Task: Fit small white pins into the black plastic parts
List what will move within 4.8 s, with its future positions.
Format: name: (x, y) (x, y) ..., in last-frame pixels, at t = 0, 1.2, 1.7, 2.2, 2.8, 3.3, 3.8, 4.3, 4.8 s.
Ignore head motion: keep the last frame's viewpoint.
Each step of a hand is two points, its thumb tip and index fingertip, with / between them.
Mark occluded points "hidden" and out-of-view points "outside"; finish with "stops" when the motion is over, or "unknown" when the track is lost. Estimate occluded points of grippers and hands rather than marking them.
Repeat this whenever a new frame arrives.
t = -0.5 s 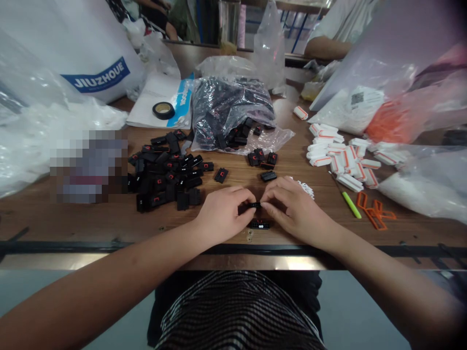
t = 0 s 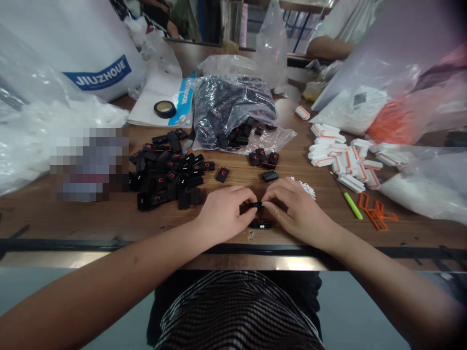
black plastic part: (270, 176) (270, 176) (270, 176) (270, 176) (270, 176) (270, 176) (270, 176) (269, 176) (258, 188)
left hand: (254, 208)/(255, 205) (253, 208)/(253, 206) (253, 208)/(253, 206) (252, 208)/(252, 206) (253, 209)/(253, 206) (252, 209)/(254, 207) (252, 208)/(254, 206) (250, 212)/(254, 208) (251, 193)/(258, 184)
right hand: (266, 202)/(266, 206) (305, 179)/(302, 183) (313, 178)/(308, 178) (321, 178)/(316, 178) (315, 177)/(314, 181) (261, 201)/(263, 205) (264, 208)/(257, 208) (277, 179)/(271, 173) (263, 191)/(256, 192)

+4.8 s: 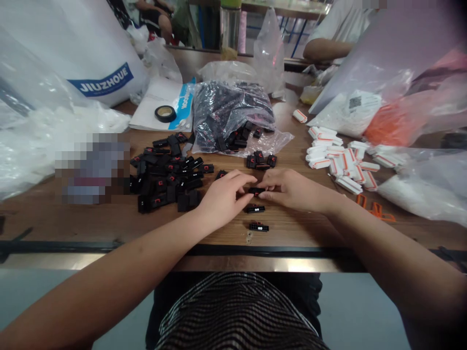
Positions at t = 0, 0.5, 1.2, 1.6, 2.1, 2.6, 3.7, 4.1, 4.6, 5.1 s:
left hand: (249, 195)/(256, 186) (247, 193)/(252, 186) (247, 197)/(251, 191) stops
right hand: (260, 193)/(253, 194) (251, 189)/(259, 197) (315, 202)/(313, 205) (323, 199)/(316, 200) (323, 198)/(325, 206) (320, 200)/(319, 202) (260, 193)/(260, 197) (258, 194)/(258, 199) (279, 186)/(273, 189) (310, 182)/(304, 184)

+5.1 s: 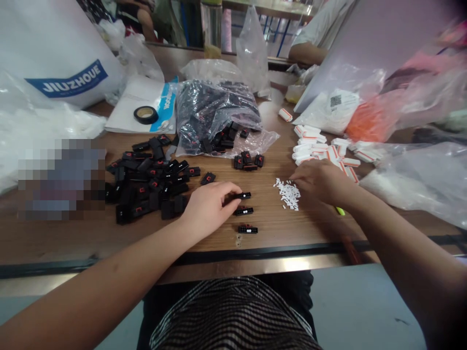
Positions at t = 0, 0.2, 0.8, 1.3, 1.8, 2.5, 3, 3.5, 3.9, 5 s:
black plastic part: (251, 167) (251, 167) (251, 167) (251, 167) (251, 167) (250, 169) (248, 176) (240, 179) (238, 185) (236, 187)
left hand: (237, 200)/(240, 196) (237, 200)/(240, 195) (237, 200)/(240, 195) (238, 201)/(241, 197) (238, 201)/(241, 196) (231, 204)/(242, 195) (231, 185)/(236, 184) (239, 183)/(244, 179) (235, 190)/(241, 185) (235, 192)/(237, 188)
right hand: (297, 180)/(291, 182) (299, 179)/(295, 181) (283, 178)/(284, 182) (245, 195)/(247, 198) (248, 197)/(244, 200) (252, 176)/(249, 172) (248, 183)/(246, 177) (246, 184)/(248, 181) (302, 185)/(297, 186) (243, 184)/(244, 186)

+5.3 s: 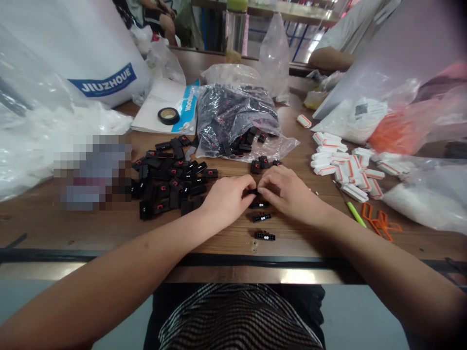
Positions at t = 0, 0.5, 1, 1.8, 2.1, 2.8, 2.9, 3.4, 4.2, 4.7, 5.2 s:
right hand: (260, 189)/(261, 191) (259, 189)/(260, 191) (261, 190)/(261, 193) (262, 191)/(257, 194) (277, 187)/(267, 188) (322, 190)/(320, 194) (323, 190)/(321, 194) (291, 187)/(291, 190) (262, 190)/(262, 192) (262, 190)/(262, 193) (281, 168)/(273, 167)

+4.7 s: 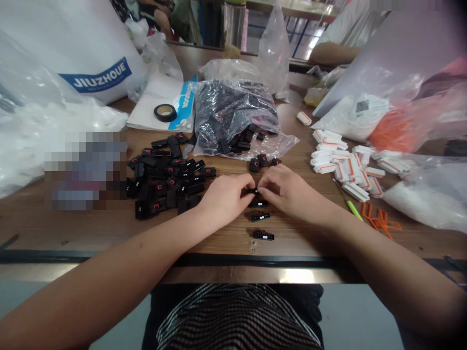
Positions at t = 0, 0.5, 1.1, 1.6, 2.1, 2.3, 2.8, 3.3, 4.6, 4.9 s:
black plastic part: (276, 162) (276, 164) (275, 169) (261, 175) (252, 181) (252, 182) (255, 182) stops
left hand: (251, 196)/(254, 193) (251, 197)/(254, 195) (246, 184)/(255, 177) (257, 183)/(262, 182) (249, 186)/(249, 183) stops
right hand: (261, 189)/(261, 192) (280, 166)/(272, 166) (276, 176)/(271, 152) (257, 183)/(247, 162) (313, 186)/(311, 190) (311, 188)/(308, 191) (295, 180)/(294, 183) (261, 179)/(260, 182) (297, 184)/(296, 187) (294, 178)/(295, 182)

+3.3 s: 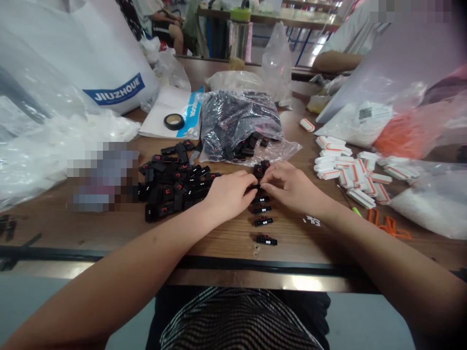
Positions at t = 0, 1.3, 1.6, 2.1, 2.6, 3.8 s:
right hand: (264, 184)/(263, 188) (301, 190)/(299, 193) (297, 184)/(298, 188) (264, 183)/(263, 185) (263, 183)/(263, 185) (269, 185)/(261, 184)

